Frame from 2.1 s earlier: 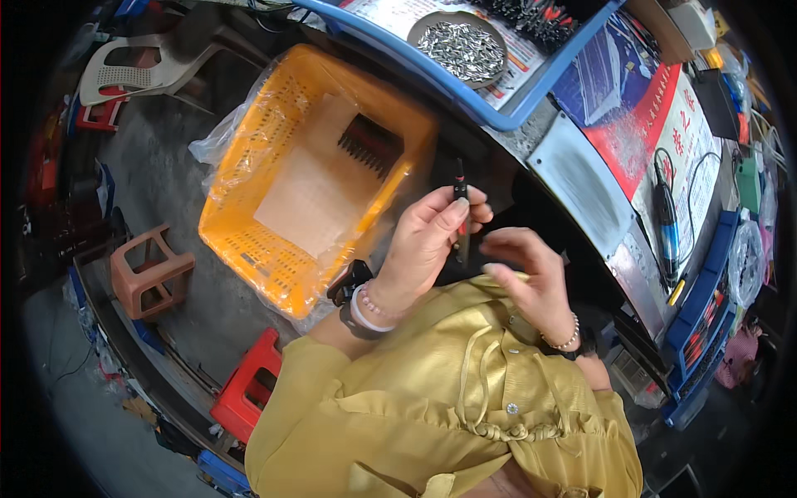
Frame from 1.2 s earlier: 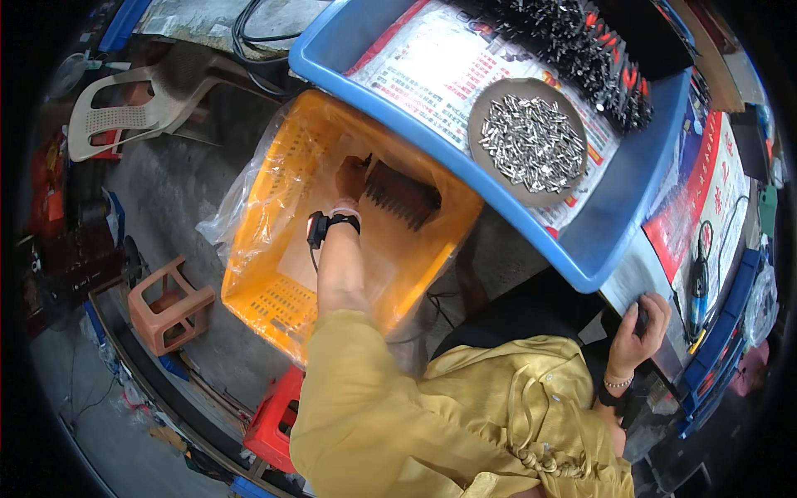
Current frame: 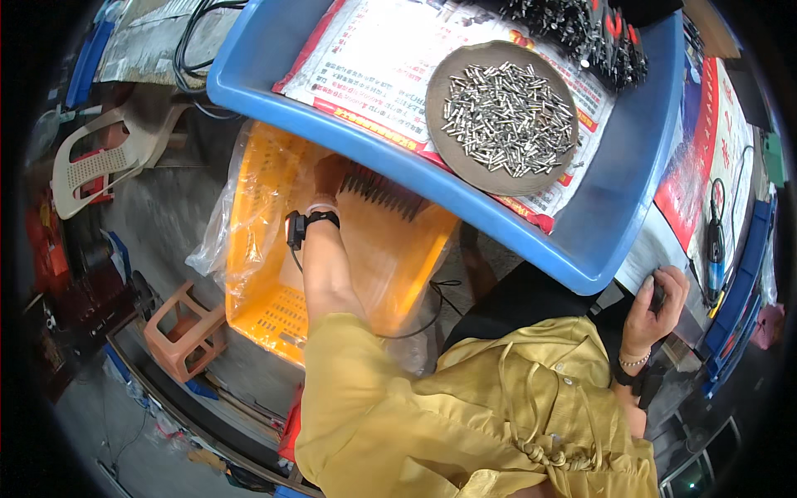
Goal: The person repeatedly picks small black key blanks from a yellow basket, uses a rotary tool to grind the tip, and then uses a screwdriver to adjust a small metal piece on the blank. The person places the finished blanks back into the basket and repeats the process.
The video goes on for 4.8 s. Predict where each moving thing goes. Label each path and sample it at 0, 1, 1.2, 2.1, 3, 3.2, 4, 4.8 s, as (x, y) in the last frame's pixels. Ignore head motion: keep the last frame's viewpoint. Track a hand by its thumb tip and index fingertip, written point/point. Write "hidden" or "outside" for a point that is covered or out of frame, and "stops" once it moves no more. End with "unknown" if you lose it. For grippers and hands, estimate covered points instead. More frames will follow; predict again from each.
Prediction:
left hand: (350, 166)/(345, 160) (347, 153)/(342, 151) (323, 170)/(325, 163) (334, 214)/(337, 210) (338, 188)/(338, 183) (329, 190)/(328, 181) (603, 451)/(620, 451) unknown
right hand: (651, 279)/(657, 274) (654, 271)/(660, 266) (650, 265)/(656, 262) (655, 272)/(655, 273) (654, 279)/(659, 279) (643, 277)/(649, 279) (699, 342)/(694, 336) (686, 301)/(683, 297)

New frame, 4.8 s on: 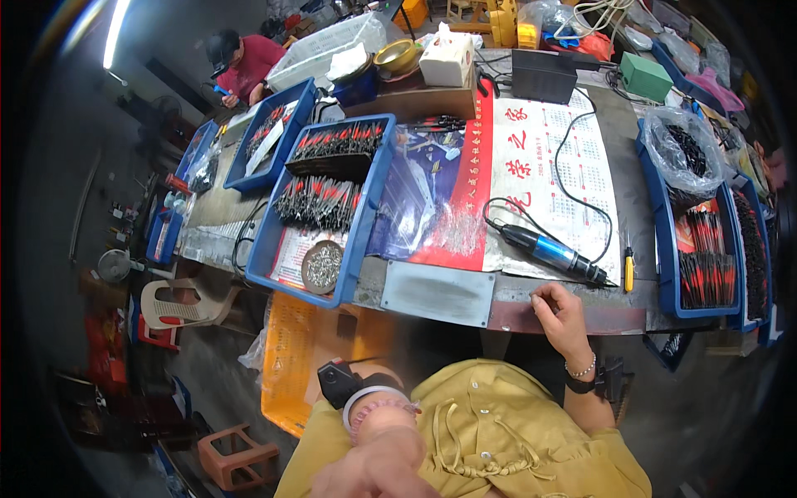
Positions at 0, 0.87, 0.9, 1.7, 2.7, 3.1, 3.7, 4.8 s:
black and red drawing compass: hidden hidden hidden (442, 129) (463, 237) (455, 328) (481, 361) (500, 350)
blue and black corded rotary tool: (552, 253) (552, 253) (552, 253) (552, 253) (552, 253) (550, 251) (636, 290) (544, 337)
left hand: outside (429, 146)/(431, 142) (431, 141)/(433, 137) (441, 136)/(438, 123) (479, 213)/(474, 204) (462, 327)/(468, 311) (486, 339)/(502, 348) (500, 327)/(513, 346)
right hand: (537, 300)/(538, 299) (518, 311)/(524, 309) (518, 311)/(523, 310) (514, 315)/(521, 315) (630, 268)/(636, 266) (577, 269)/(588, 250) (610, 310)/(635, 263) (515, 367)/(522, 332)

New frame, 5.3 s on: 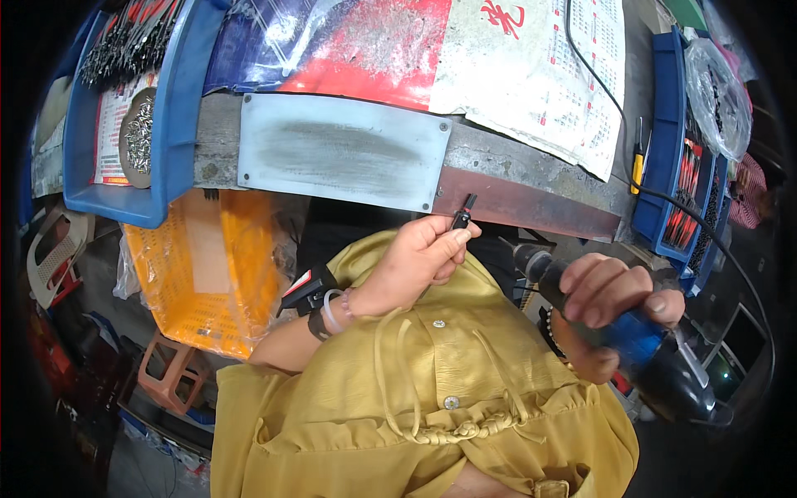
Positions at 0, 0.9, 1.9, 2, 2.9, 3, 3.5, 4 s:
blue and black corded rotary tool: (623, 334) (563, 225) (544, 314) (544, 314) (567, 313) (573, 304) (566, 357) (557, 311)
left hand: (464, 229)/(480, 235) (457, 217)/(473, 238) (467, 234)/(478, 242) (468, 235)/(480, 241) (469, 234)/(466, 253) (469, 231)/(464, 252) (459, 233)/(469, 234) (467, 238)/(469, 256)
right hand: (576, 376)/(667, 305) (502, 237)/(527, 181) (506, 383)/(586, 337) (510, 384)/(585, 342) (511, 384)/(556, 322) (501, 367)/(585, 275) (474, 367)/(539, 314) (499, 364)/(575, 301)

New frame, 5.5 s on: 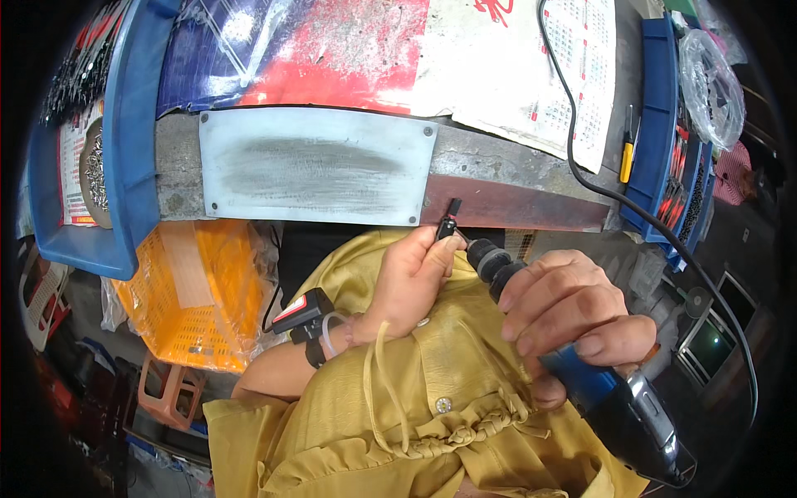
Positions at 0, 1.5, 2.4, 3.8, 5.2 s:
black and red drawing compass: (445, 232) (418, 260) (412, 230) (391, 223) (353, 194)
blue and black corded rotary tool: (579, 361) (535, 87) (550, 103) stops
yellow-handled screwdriver: (628, 152) (628, 152) (508, 272) (482, 271) (459, 253)
left hand: (455, 240)/(464, 247) (426, 256)/(447, 224) (411, 243)/(413, 212) (401, 233)/(396, 190) (370, 201)/(372, 177)
right hand: (526, 402)/(592, 346) (530, 107)/(559, 84) (517, 287)/(522, 265) (485, 287)/(493, 258) (455, 265)/(455, 234)

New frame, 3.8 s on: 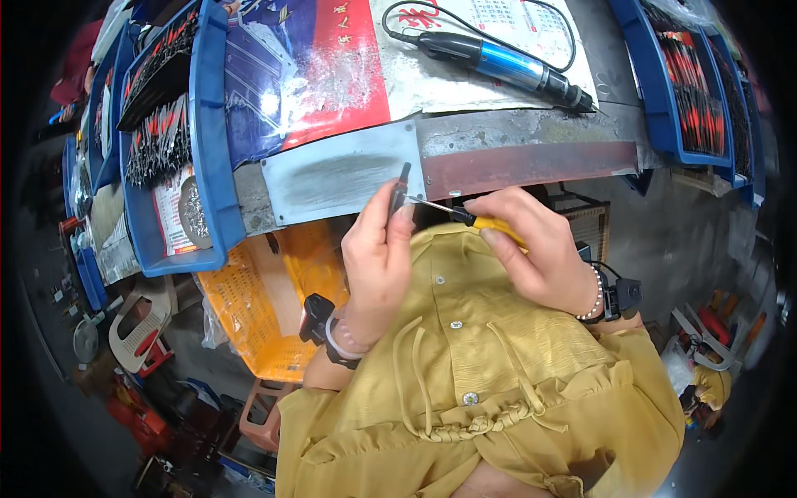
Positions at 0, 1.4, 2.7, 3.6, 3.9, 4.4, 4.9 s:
black and red drawing compass: (397, 202) (373, 191) (387, 202) (391, 207) (422, 213) (436, 216) (443, 234)
yellow-handled screwdriver: (477, 222) (439, 205) (441, 214) (538, 144) (605, 61) (616, 67) (616, 67)
left hand: (404, 206)/(397, 178) (386, 193)/(385, 176) (393, 205)/(394, 196) (398, 208)/(406, 185) (422, 208)/(437, 200) (433, 228)/(440, 212) (436, 245)/(443, 238)
right hand: (490, 239)/(477, 205) (453, 222)/(435, 193) (459, 235)/(443, 210) (532, 152)/(527, 117) (615, 68)/(613, 47) (432, 257)/(448, 264) (432, 269)/(446, 282)

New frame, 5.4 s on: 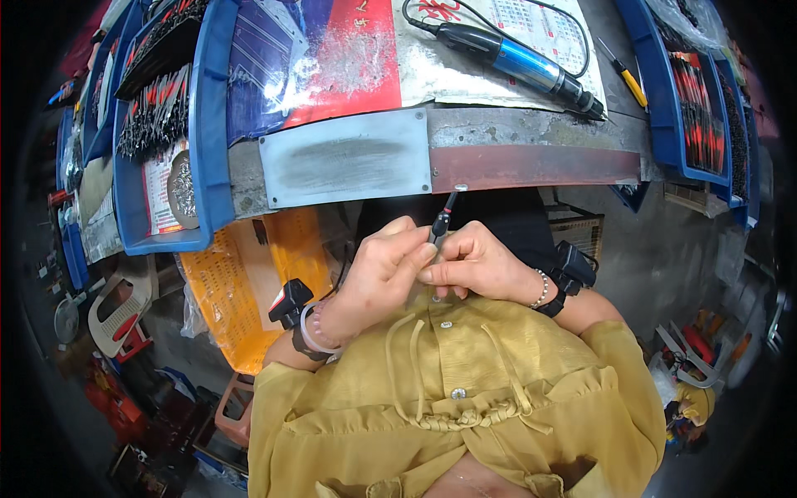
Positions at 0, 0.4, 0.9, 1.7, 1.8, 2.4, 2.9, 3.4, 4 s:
black and red drawing compass: (437, 232) (433, 246) (430, 234) (427, 242) (427, 239) (401, 241) (400, 247) (402, 244) (413, 215)
yellow-handled screwdriver: (626, 78) (626, 78) (626, 78) (626, 78) (626, 78) (626, 78) (626, 78) (626, 78) (622, 59)
left hand: (429, 247)/(435, 246) (424, 261)/(423, 264) (422, 238)/(432, 225) (417, 253)/(422, 239) (421, 251)/(429, 232) (380, 228)/(415, 230) (391, 249)/(410, 241) (411, 253)/(400, 228) (410, 209)/(438, 186)
right hand: (424, 272)/(438, 286) (422, 287)/(441, 300) (421, 265)/(439, 281) (415, 277)/(428, 289) (417, 276)/(428, 287) (435, 253)/(430, 267) (446, 228)/(433, 220) (421, 222)/(407, 221) (628, 69)/(630, 62)

